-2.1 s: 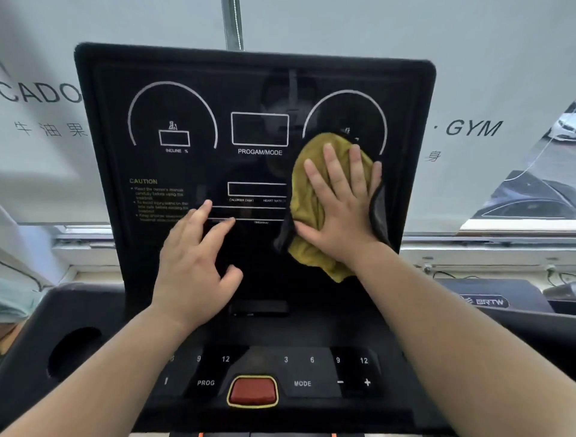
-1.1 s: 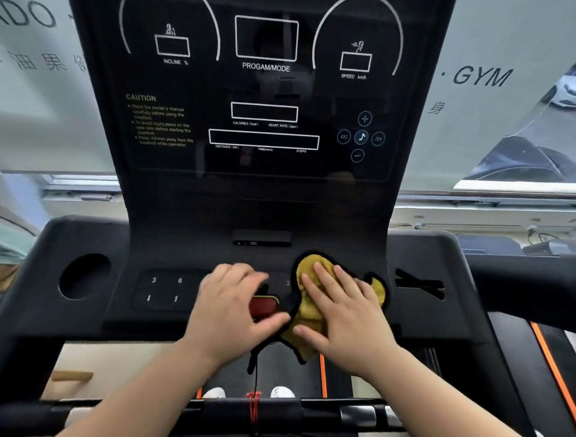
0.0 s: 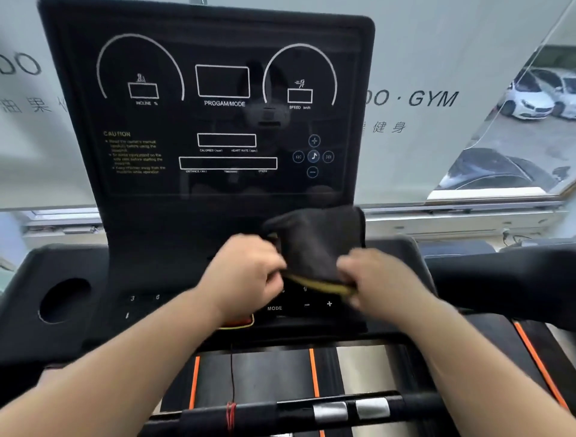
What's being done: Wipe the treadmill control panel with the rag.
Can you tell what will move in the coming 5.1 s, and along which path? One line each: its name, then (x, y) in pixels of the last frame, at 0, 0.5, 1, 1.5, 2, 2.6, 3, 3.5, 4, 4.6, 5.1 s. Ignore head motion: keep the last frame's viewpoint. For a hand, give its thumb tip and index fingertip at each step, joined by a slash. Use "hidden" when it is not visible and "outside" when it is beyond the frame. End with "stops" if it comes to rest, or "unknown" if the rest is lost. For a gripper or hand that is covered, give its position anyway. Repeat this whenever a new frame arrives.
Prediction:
yellow and gray rag: (317, 248) (306, 293) (286, 286) (298, 264) (317, 279) (182, 275) (217, 296) (134, 303) (141, 303) (264, 303) (298, 307)
left hand: (273, 274)/(277, 273) (235, 292)/(226, 276) (196, 293)/(180, 273) (195, 294)/(181, 275) (180, 291)/(170, 276) (89, 286)/(108, 273) (85, 283)/(103, 262) (58, 278)/(83, 264) (81, 285)/(101, 269) (185, 304)/(188, 286) (216, 303)/(212, 285)
right hand: (346, 298)/(346, 284) (278, 297)/(302, 256) (252, 311)/(268, 261) (249, 274)/(293, 227) (281, 292)/(315, 244) (130, 294)/(164, 244) (174, 307)/(212, 268) (93, 341)/(105, 287) (84, 329)/(115, 279) (232, 305)/(281, 271) (256, 333)/(276, 284)

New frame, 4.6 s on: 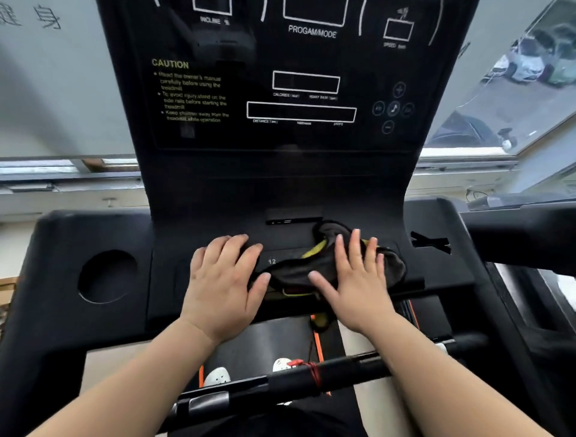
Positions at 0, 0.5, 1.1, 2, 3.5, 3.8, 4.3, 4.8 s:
yellow and gray rag: (337, 268) (367, 270) (387, 189) (389, 139) (341, 59) (327, 100) outside (258, 117)
left hand: (262, 275)/(251, 254) (291, 271)/(274, 252) (321, 208)/(298, 187) (322, 141)/(302, 108) (242, 134)/(204, 88) (227, 141)/(185, 92) (177, 138)/(148, 82) (137, 142)/(137, 94)
right hand: (315, 273)/(341, 235) (330, 298)/(337, 249) (352, 192)/(403, 156) (349, 177)/(341, 128) (288, 94)/(285, 26) (294, 144)/(273, 96) (246, 28)/outside (232, 163)/(199, 116)

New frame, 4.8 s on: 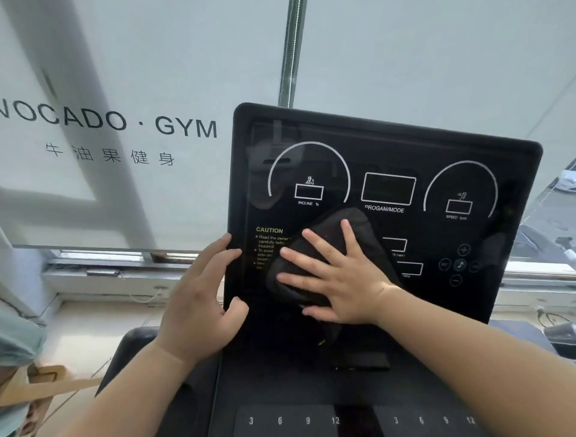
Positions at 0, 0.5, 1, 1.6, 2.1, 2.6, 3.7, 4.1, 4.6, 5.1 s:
yellow and gray rag: (331, 266) (303, 185) (303, 267) (269, 285) (353, 314) (290, 316) (431, 310) (432, 328) (437, 398) (337, 399)
left hand: (235, 295)/(241, 252) (218, 292)/(225, 245) (218, 296)/(222, 239) (200, 291)/(199, 250) (244, 325)/(229, 279) (233, 323)/(227, 280) (338, 374)/(315, 325) (356, 385)/(333, 332) (325, 416)/(298, 360) (263, 427)/(238, 380)
right hand: (303, 303)/(282, 264) (254, 202)/(264, 146) (264, 299)/(256, 248) (224, 309)/(229, 258) (311, 330)/(318, 281) (250, 330)/(254, 281) (381, 324)/(391, 274) (391, 340)/(395, 298) (397, 416)/(408, 348) outside/(295, 360)

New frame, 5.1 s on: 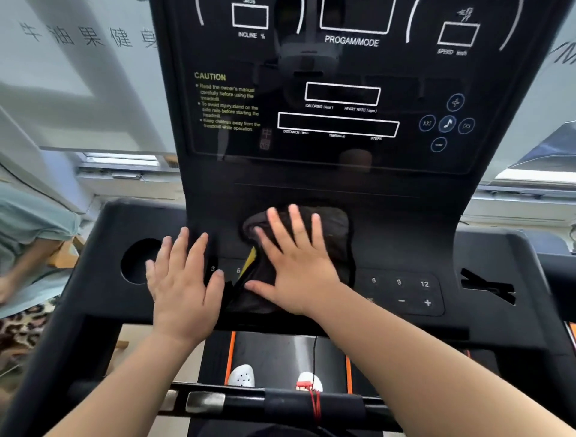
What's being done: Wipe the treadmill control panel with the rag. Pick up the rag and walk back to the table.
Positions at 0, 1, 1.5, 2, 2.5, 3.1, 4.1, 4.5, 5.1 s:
yellow and gray rag: (295, 259) (238, 281) (368, 300) (387, 309) (399, 283) (400, 268) (423, 294) (399, 298) (393, 302)
left hand: (217, 271)/(202, 238) (184, 299)/(184, 262) (283, 302)/(278, 268) (288, 303)/(281, 274) (288, 292)/(282, 274) (292, 274)/(286, 274) (359, 291)/(334, 272) (354, 287)/(331, 276) (335, 280)/(333, 284)
right hand: (247, 283)/(260, 227) (192, 311)/(193, 261) (345, 302)/(360, 259) (356, 337)/(351, 290) (356, 284)/(369, 238) (362, 264)/(386, 220) (397, 293)/(397, 246) (383, 300)/(375, 256) (455, 288)/(446, 272)

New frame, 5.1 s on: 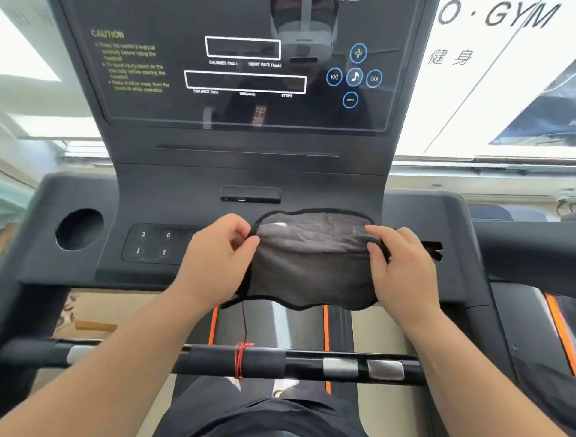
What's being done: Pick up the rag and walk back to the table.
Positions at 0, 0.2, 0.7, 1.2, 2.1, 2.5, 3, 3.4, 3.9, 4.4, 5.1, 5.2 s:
yellow and gray rag: (311, 259) (268, 267) outside outside hidden hidden hidden hidden hidden hidden outside outside
left hand: (251, 238)/(247, 241) (190, 245)/(182, 243) outside unknown
right hand: (375, 245)/(368, 230) (328, 237)/(323, 231) (100, 327)/(63, 324) outside unknown

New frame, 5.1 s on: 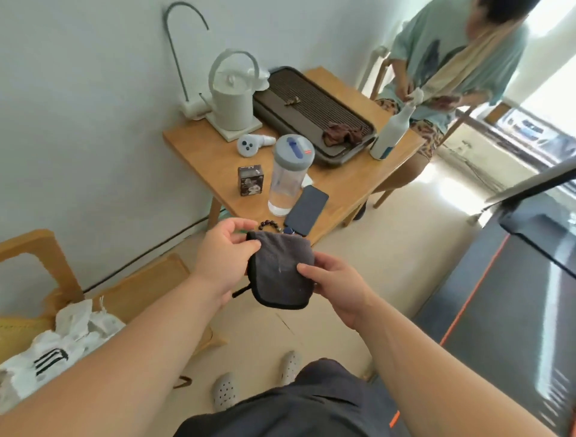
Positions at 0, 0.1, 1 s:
yellow and gray rag: (281, 268) (305, 257) (368, 176)
left hand: (256, 241)/(258, 224) (281, 233)/(284, 217) (348, 175)/(347, 166)
right hand: (299, 264)/(292, 257) (321, 253)/(315, 246) (379, 174)/(374, 164)

